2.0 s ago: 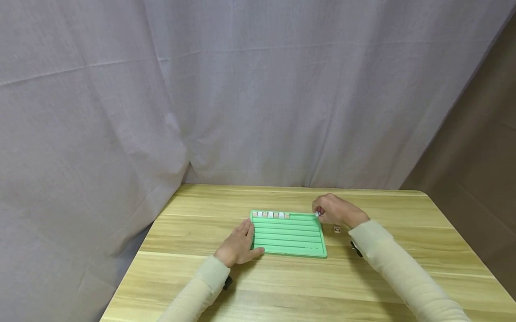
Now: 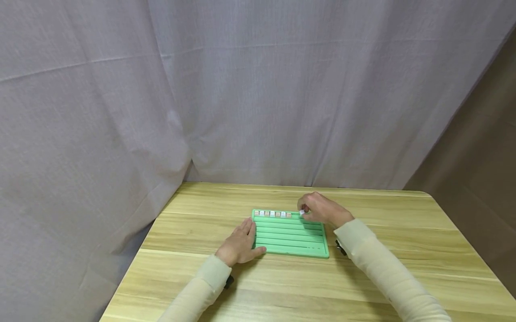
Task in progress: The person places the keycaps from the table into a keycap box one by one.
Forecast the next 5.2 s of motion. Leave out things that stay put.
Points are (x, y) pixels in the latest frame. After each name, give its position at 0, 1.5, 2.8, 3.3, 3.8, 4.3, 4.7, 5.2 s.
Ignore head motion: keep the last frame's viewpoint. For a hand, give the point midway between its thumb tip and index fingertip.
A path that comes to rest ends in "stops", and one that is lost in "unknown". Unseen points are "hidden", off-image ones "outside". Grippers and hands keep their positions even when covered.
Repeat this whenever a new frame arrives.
right hand: (310, 214) (303, 216) (302, 216) (308, 215) (327, 220) (343, 228) stops

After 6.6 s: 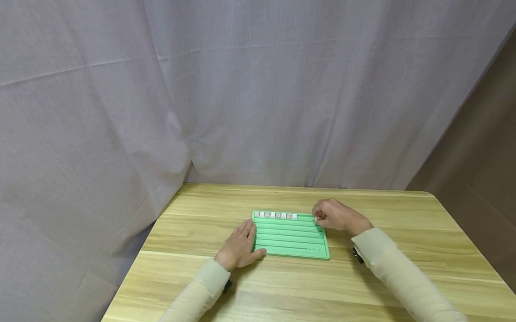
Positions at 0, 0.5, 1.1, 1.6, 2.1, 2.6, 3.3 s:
beige keycap: (317, 219) (311, 217) (308, 217) (305, 216) (302, 216) stops
right hand: (324, 220) (319, 218) (315, 218) (313, 217) (311, 217) stops

